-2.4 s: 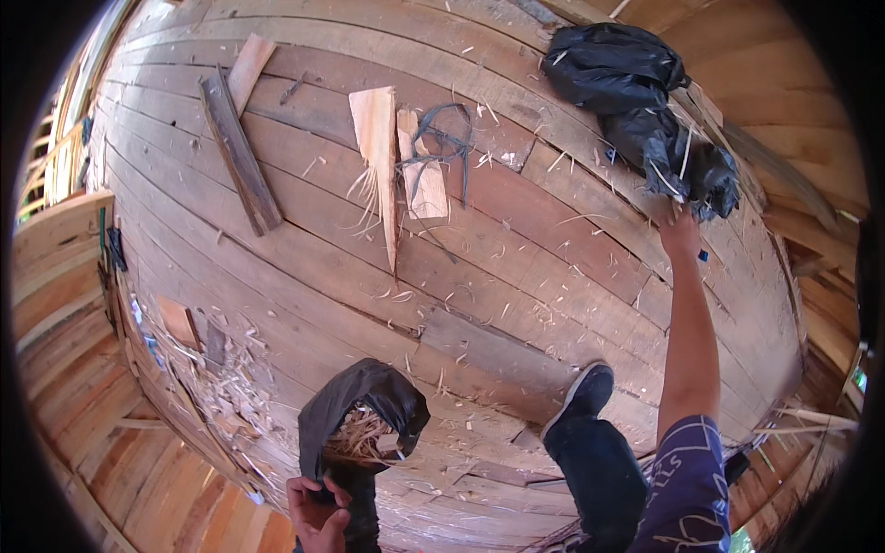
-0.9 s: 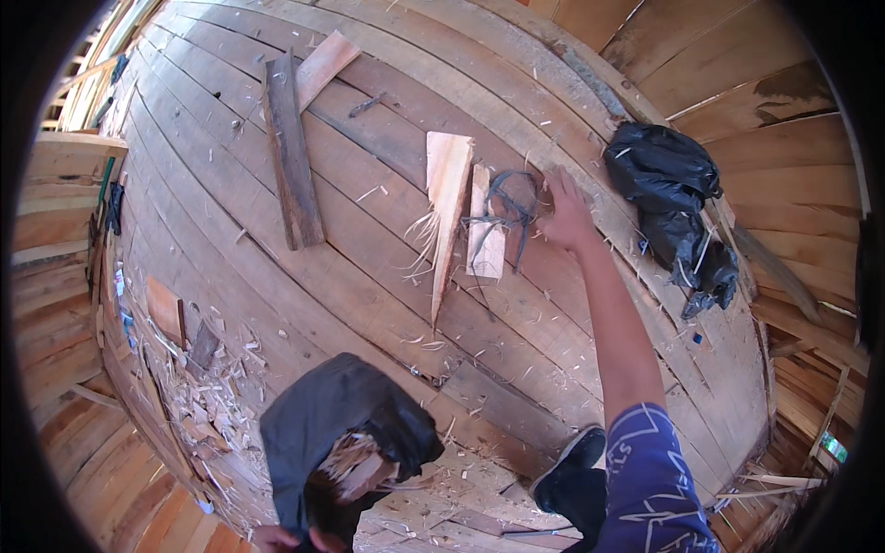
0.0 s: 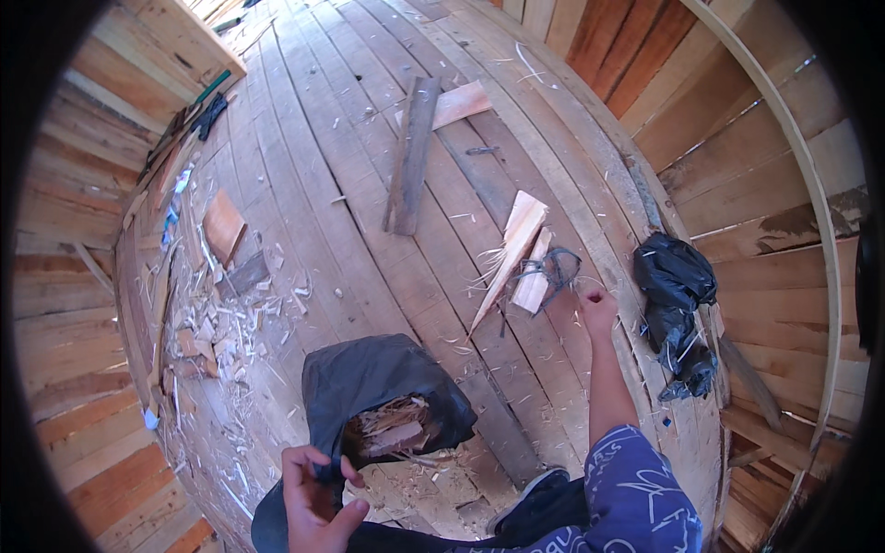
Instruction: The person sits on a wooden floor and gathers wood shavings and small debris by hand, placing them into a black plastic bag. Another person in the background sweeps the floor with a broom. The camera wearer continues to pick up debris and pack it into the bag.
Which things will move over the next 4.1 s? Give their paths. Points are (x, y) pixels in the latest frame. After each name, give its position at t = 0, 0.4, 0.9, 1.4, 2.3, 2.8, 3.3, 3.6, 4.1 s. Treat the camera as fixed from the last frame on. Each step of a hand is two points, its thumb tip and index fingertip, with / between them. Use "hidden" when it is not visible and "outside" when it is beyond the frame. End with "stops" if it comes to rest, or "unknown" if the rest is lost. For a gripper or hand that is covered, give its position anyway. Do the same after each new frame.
black plastic bag of wood shavings: (384, 401) (344, 445) (309, 459) (272, 434) (156, 398) (132, 426) (188, 423) (177, 445) (167, 424)
pale wood offcuts with black cord: (523, 253) (523, 253) (510, 244) (508, 252) (170, 169) (160, 231) stops
short dark gray wood slab: (248, 274) (248, 274) (248, 274) (248, 274) (248, 274) (227, 283) (212, 301) (204, 312) (204, 312)
left hand: (373, 502)/(321, 456) (350, 507)/(298, 466) (354, 540)/(304, 503) (330, 511)/(290, 471) (148, 445)/(156, 423) (109, 459)/(128, 465) (170, 452)/(186, 466) (169, 459)/(182, 471) (173, 439)/(174, 443)
right hand: (584, 298)/(584, 299) (420, 414)/(416, 410) (489, 268)/(545, 260) (501, 260)/(504, 256) (128, 190)/(135, 150) (201, 278)/(205, 264) (243, 336)/(221, 336) (269, 329)/(246, 333) (239, 319)/(233, 320)

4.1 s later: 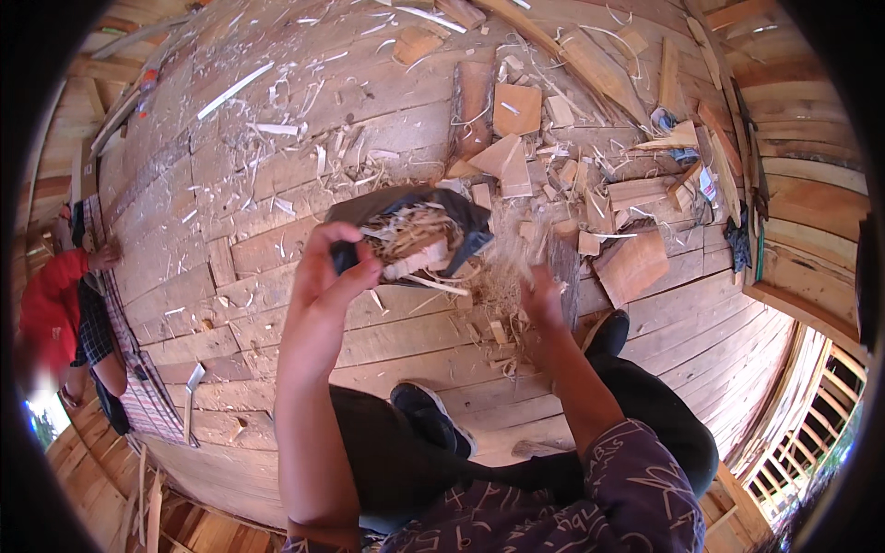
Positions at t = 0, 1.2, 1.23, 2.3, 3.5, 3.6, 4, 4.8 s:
black plastic bag of wood shavings: (412, 238) (251, 336) (253, 340) (284, 374) (340, 520) (350, 507) (361, 389) (360, 404)
handful of fine wood shavings: hidden (388, 199) (386, 202) (284, 394) hidden hidden hidden hidden
curved wood strip: hidden hidden hidden hidden (306, 297) (355, 379) (385, 417) (370, 431)
left hand: (376, 264)/(362, 236) (182, 395)/(185, 388) (183, 402)/(185, 393) (231, 448)/(232, 426) outside (365, 551)/(346, 521) (341, 437)/(348, 425) (340, 443)/(335, 440)
right hand: (522, 282)/(524, 271) (385, 220)/(384, 167) (386, 224)/(384, 174) (315, 392)/(290, 386) (349, 312)/(347, 312) (357, 391)/(357, 391) (387, 395)/(372, 386) (373, 386)/(361, 384)

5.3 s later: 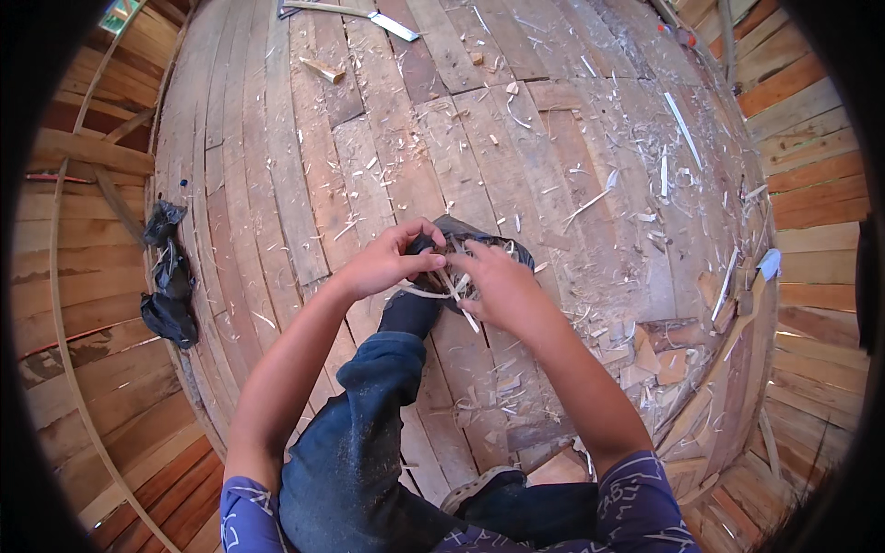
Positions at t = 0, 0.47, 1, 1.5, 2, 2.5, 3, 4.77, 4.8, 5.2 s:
thin pale wood stick: (588, 205) (588, 205) (588, 205) (588, 205) (588, 205) (588, 205) (588, 205) (531, 306) (521, 329) hidden
left hand: (442, 260)/(443, 246) (418, 244)/(419, 240) (419, 271)/(417, 237) (373, 285)/(370, 255) (385, 281)/(383, 249) (384, 306)/(377, 270) (421, 314)/(419, 279) (445, 296)/(439, 260) (447, 300)/(442, 263) (426, 281)/(419, 253)
right hand: (464, 300)/(457, 255) (462, 266)/(473, 259) (489, 265)/(482, 232) (641, 224)/(668, 218) (612, 268)/(627, 257) (590, 280)/(612, 266) (602, 286)/(609, 281) (537, 310)/(538, 300) (514, 314)/(514, 303) (425, 272)/(428, 265)

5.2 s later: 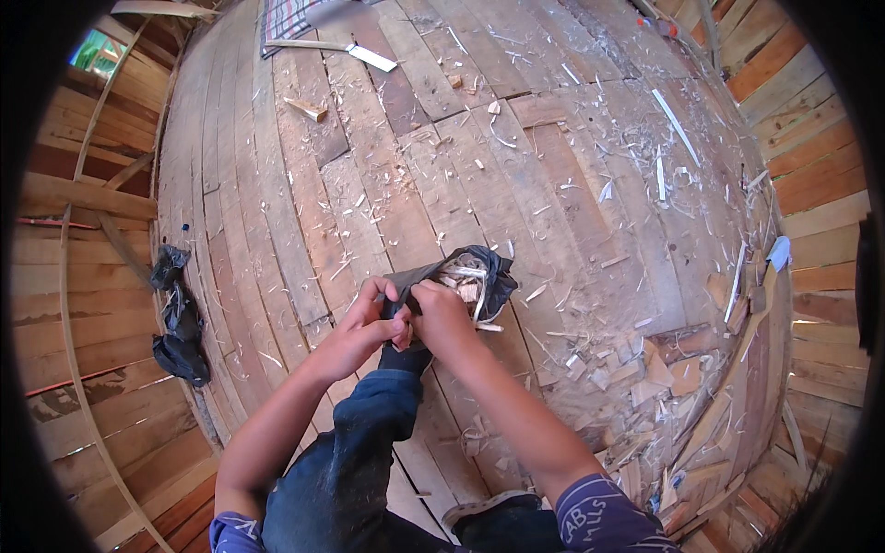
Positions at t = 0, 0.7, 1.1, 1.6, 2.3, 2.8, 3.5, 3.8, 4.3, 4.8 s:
black plastic bag of wood shavings: (456, 283) (441, 311) (530, 325) (657, 363) (619, 355) (614, 328) (616, 338) (610, 332) (617, 321) (616, 273)
left hand: (404, 325)/(398, 296) (444, 340)/(436, 302) (545, 410)/(539, 343) (639, 357)/(652, 323) (619, 359)/(642, 325) (626, 383)/(642, 348) (621, 362)/(640, 333) (618, 351)/(629, 321) (630, 352)/(639, 311) (676, 289)/(671, 261)
right hand: (414, 309)/(416, 302) (513, 326)/(509, 316) (561, 359)/(575, 329) (658, 404)/(675, 393) (640, 405)/(650, 400) (635, 375)/(637, 369) (584, 338)/(604, 325) (570, 334)/(597, 316) (593, 385)/(621, 367) (749, 419)/(783, 382)

